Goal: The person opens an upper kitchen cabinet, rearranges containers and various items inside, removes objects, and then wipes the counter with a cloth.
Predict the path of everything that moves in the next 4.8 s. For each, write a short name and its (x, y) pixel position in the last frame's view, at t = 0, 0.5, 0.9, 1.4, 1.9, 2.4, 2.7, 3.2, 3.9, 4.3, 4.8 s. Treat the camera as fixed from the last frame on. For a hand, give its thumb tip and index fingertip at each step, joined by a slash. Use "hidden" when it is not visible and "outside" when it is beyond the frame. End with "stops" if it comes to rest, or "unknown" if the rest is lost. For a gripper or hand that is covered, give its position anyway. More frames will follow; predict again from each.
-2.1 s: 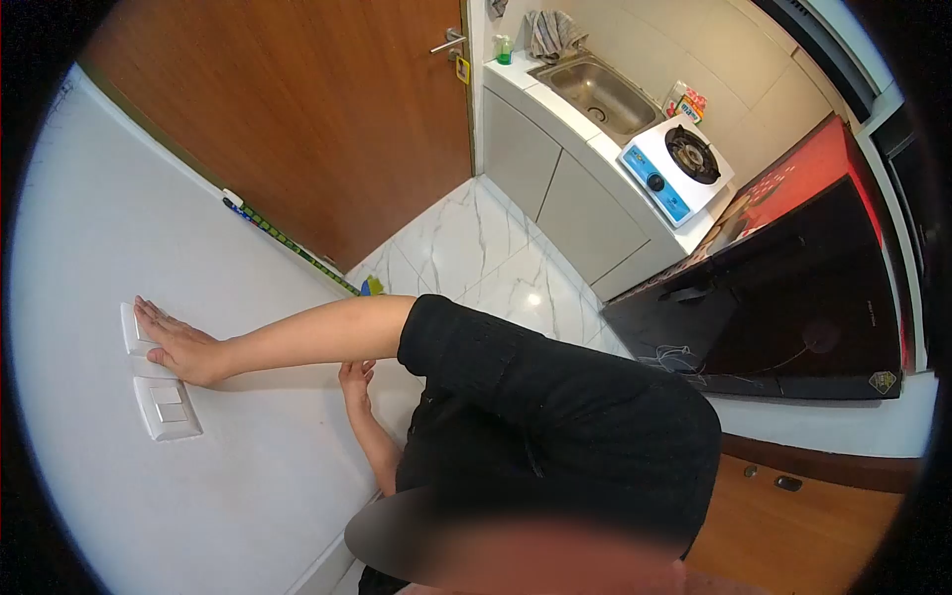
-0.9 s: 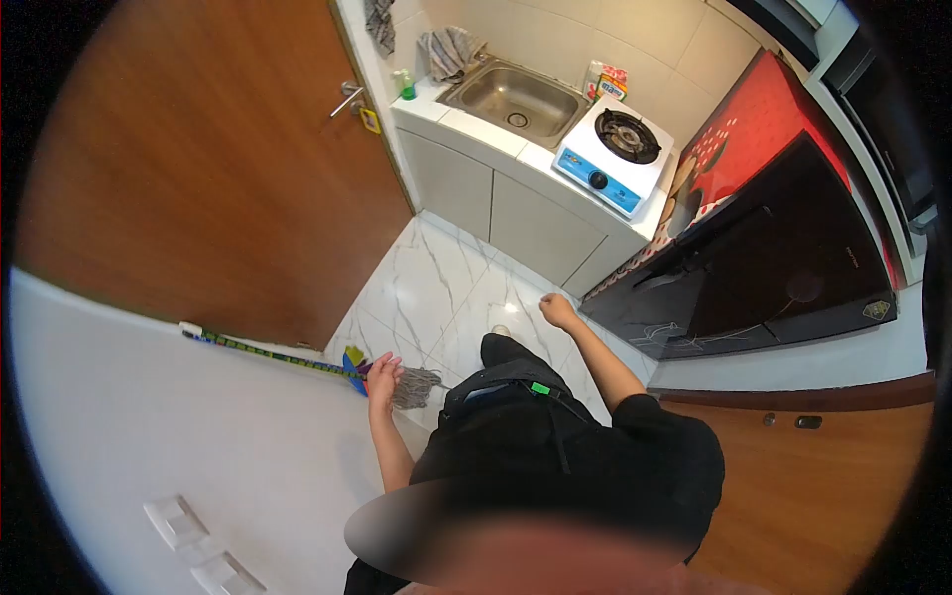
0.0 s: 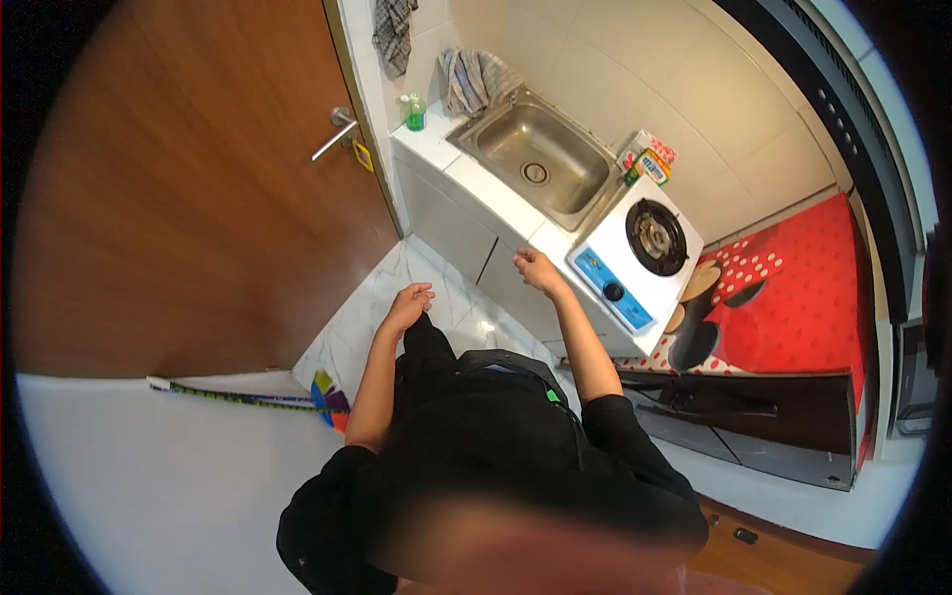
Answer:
striped dish cloth: (474, 80) (474, 80) (475, 79) (497, 63) (500, 84) (530, 104) (532, 113) (546, 140) (558, 149) (540, 124) (519, 134)
left hand: (429, 295)/(432, 287) (423, 178)/(429, 175) (449, 144)/(456, 139) (485, 67)/(478, 34) (490, 69)/(509, 58) outside outside outside outside unknown
right hand: (513, 257)/(518, 250) (495, 85)/(532, 79) (509, 76)/(518, 75) (514, 31)/(516, 28) (473, 98)/(517, 58) (532, 105)/(552, 97) (535, 112)/(554, 106) (549, 140)/(568, 139) (559, 149)/(579, 143) (538, 130)/(539, 123) unknown

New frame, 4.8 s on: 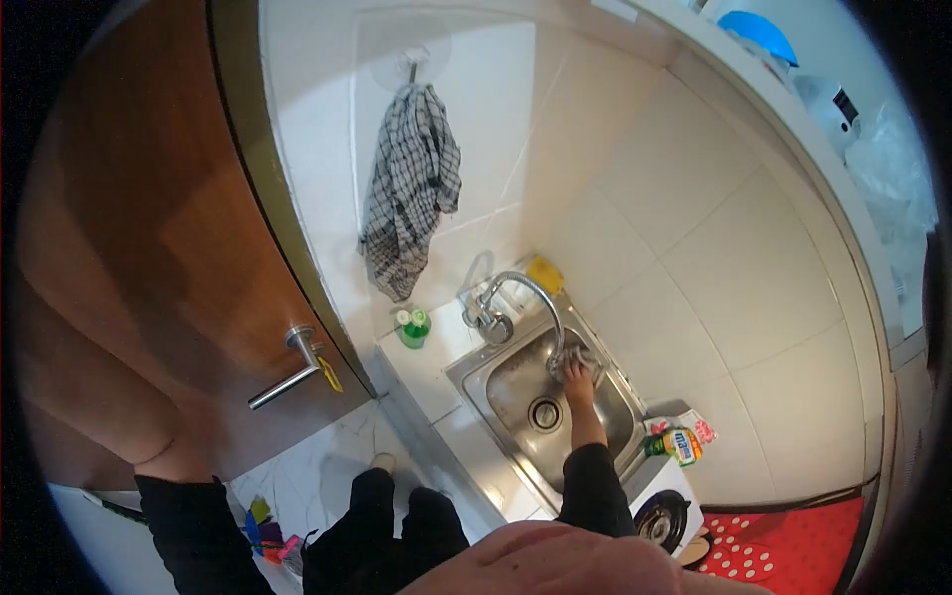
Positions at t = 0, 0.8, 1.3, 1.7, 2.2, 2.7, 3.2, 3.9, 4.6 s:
striped dish cloth: (544, 393) (489, 417) (434, 410) stops
clear plastic container: (681, 2) (681, 2) (681, 2) (681, 2) outside (671, 2) hidden (752, 130) (591, 205)

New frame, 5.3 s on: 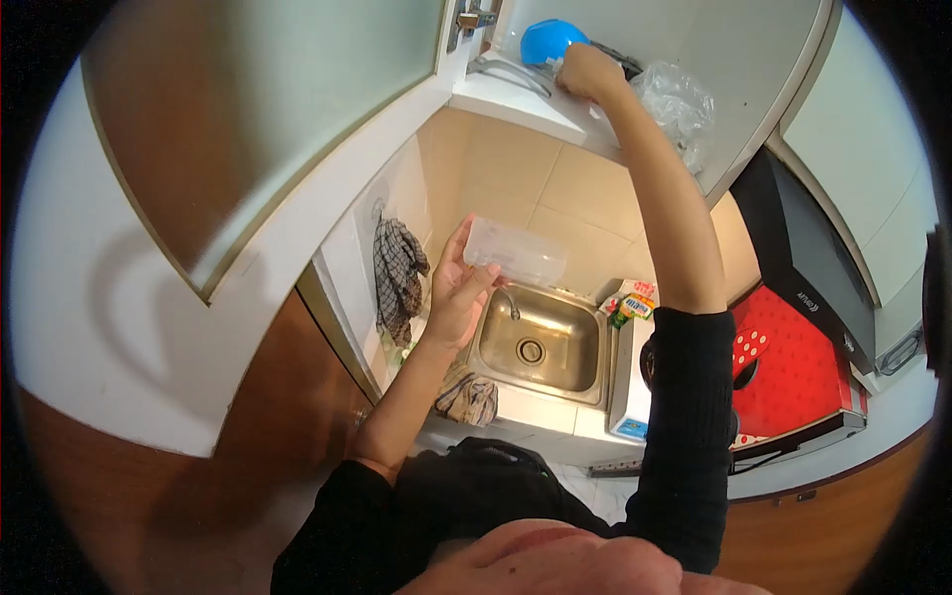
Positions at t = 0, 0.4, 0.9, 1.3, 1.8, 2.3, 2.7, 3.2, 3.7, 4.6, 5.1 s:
clear plastic container: (515, 251) (525, 249) (531, 252) (528, 234) (537, 255) (527, 266) (523, 275) (532, 276) (531, 278) (516, 281) (552, 255)
blue plastic bowl: (552, 40) (552, 40) (552, 40) (552, 40) (552, 40) (531, 41) (524, 34) (509, 40) stops
white dispenser with dark slit: (626, 67) (626, 67) (626, 67) (626, 67) (626, 67) (626, 67) (626, 67) (626, 67) (626, 67) (626, 67) (608, 72)
thin white toothbrush: hidden (572, 78) (581, 63) (610, 40) (510, 35) (520, 57) (527, 73) stops
clear bottle with cork: hidden hidden hidden hidden hidden (564, 72) (564, 72) (568, 73) (592, 21) (558, 15) (554, 12)
left hand: (496, 266)/(474, 216) (509, 276)/(483, 213) (515, 276)/(491, 221) (509, 251)/(487, 204) (522, 260)/(508, 219) (509, 269)/(497, 234) (506, 278)/(495, 245) (516, 279)/(506, 245) (514, 281)/(503, 248) (503, 282)/(489, 252) (536, 266)/(522, 218)
right hand: (567, 76)/(576, 79) (594, 79)/(608, 93) (618, 43)/(621, 53) (661, 42)/(660, 49) (521, 39)/(539, 43) (533, 25)/(564, 30) (517, 21)/(533, 8) (545, 65)/(560, 56) (588, 2)/outside outside (607, 60)/(640, 55)

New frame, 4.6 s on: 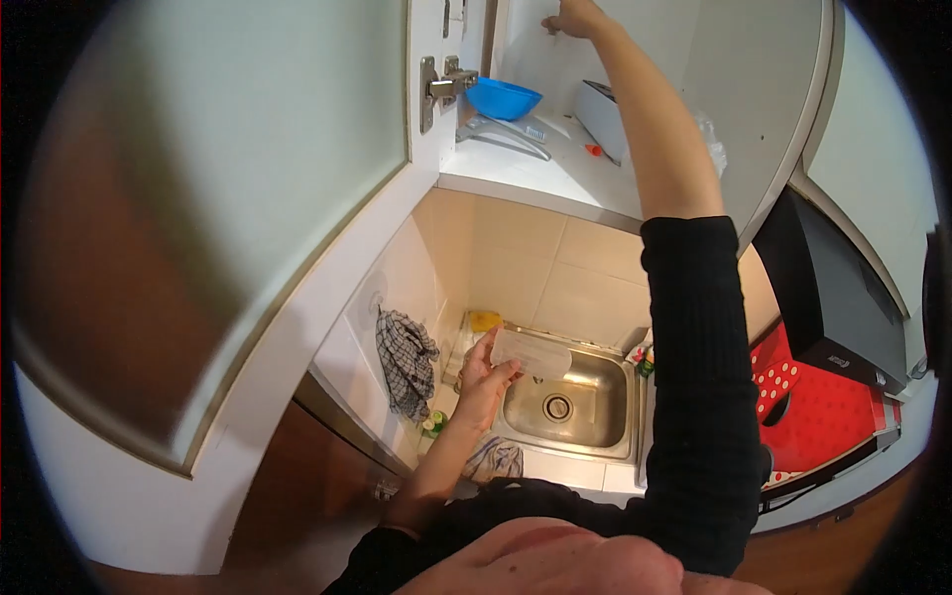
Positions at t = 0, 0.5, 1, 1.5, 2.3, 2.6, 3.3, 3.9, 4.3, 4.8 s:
clear plastic container: (531, 356) (564, 338) (572, 356) (541, 361) (519, 325) (526, 248) (517, 293) (512, 300) (588, 134) (540, 89)
white dispenser with dark slit: (599, 119) (612, 121) (612, 89) (581, 74) (524, 99) (527, 104) (578, 60) (553, 72) (563, 80) (575, 92)
left hand: (516, 361)/(501, 328) (544, 355)/(529, 300) (552, 370)/(539, 318) (523, 376)/(507, 330) (513, 355)/(473, 295) (519, 276)/(476, 212) (507, 310)/(478, 251) (505, 315)/(491, 243) (628, 91)/(606, 53) (586, 67)/(565, 55)
right hand: (547, 23)/(564, 13) (607, 107)/(642, 92) (623, 58)/(665, 52) (595, 5)/(627, 18) (585, 101)/(565, 67) (565, 122)/(551, 72) (580, 63)/(592, 73) (565, 72)/(579, 69) (587, 65)/(588, 64) (589, 92)/(577, 79)

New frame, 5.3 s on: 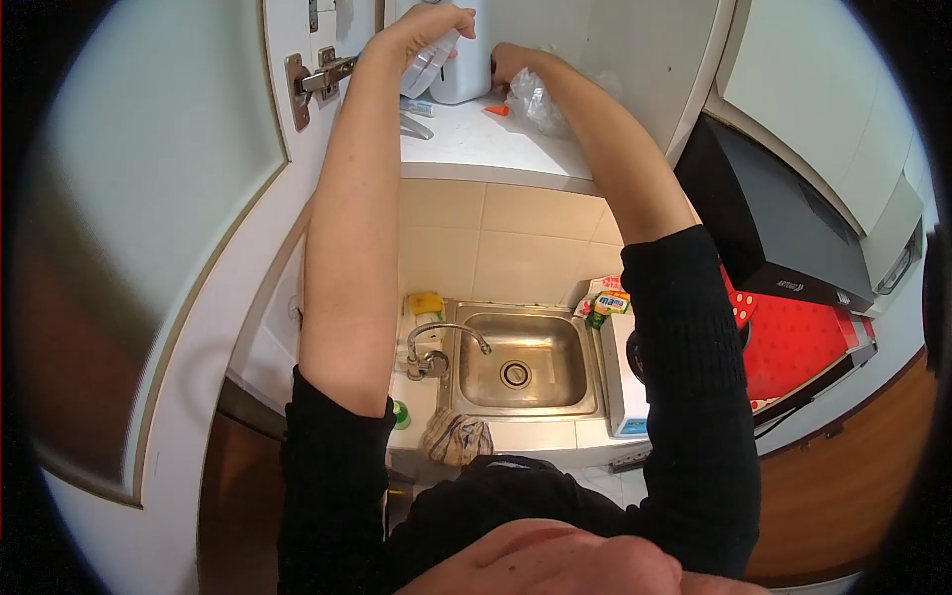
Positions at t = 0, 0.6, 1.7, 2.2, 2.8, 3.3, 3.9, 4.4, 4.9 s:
clear plastic container: (427, 64) (420, 75) (474, 65) (459, 82) (458, 87) (462, 94) (441, 87) stops
white dispenser with dark slit: (464, 57) (452, 63) (509, 26) (520, 34) (503, 40) (495, 47) (492, 35) (453, 39) (460, 35)
small white packet: hidden hidden outside outside outside outside outside (405, 1) (411, 2)
left hand: (471, 33)/(461, 17) (458, 42)/(449, 15) (512, 37)/(507, 30) (501, 12)/(487, 10) (479, 13)/(466, 5) (475, 16)/(469, 10) (433, 11)/(417, 11) (418, 7)/(404, 9) (425, 8)/(409, 5)
right hand: (495, 86)/(488, 80) (499, 91)/(496, 84) outside outside outside (519, 8)/(536, 27) outside outside outside

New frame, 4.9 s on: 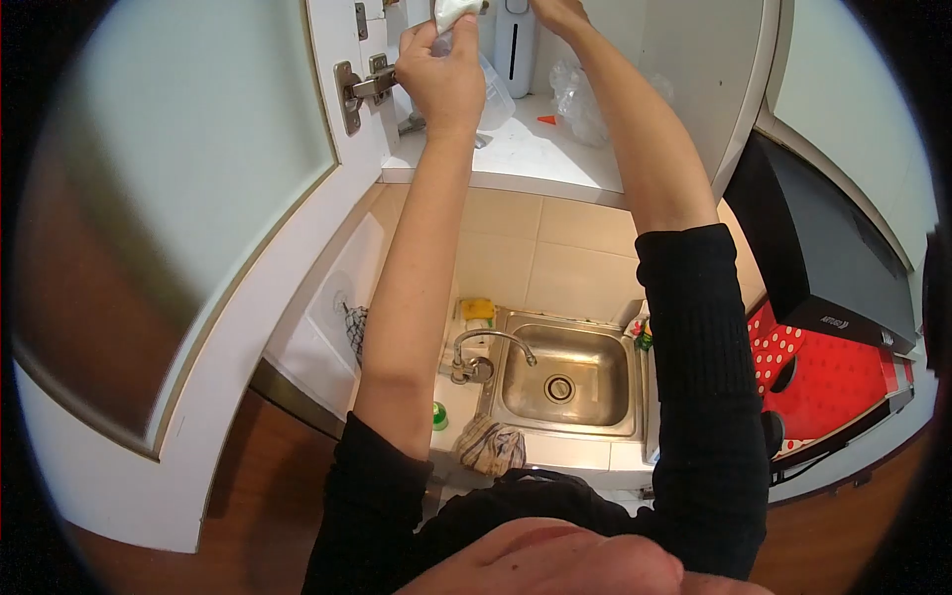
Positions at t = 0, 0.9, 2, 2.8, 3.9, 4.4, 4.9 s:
clear plastic container: (492, 95) (493, 98) (495, 103) (498, 110) (504, 110) (518, 115) (506, 114)
blue plastic bowl: (468, 64) (468, 64) (468, 64) (468, 64) (468, 64) (468, 64) (489, 64)
small white packet: (458, 12) (462, 17) (466, 19) (468, 23) (533, 97) hidden hidden
left hand: (471, 18)/(457, 15) (473, 25)/(465, 38) (480, 23)/(469, 23) (484, 30)/(476, 33) (521, 60)/(516, 74) (508, 81)/(505, 79) (469, 86)/(472, 77)
right hand: outside (491, 26)/(554, 9) (534, 21)/(563, 26) (511, 23)/(556, 25) (513, 27)/(537, 30) stops

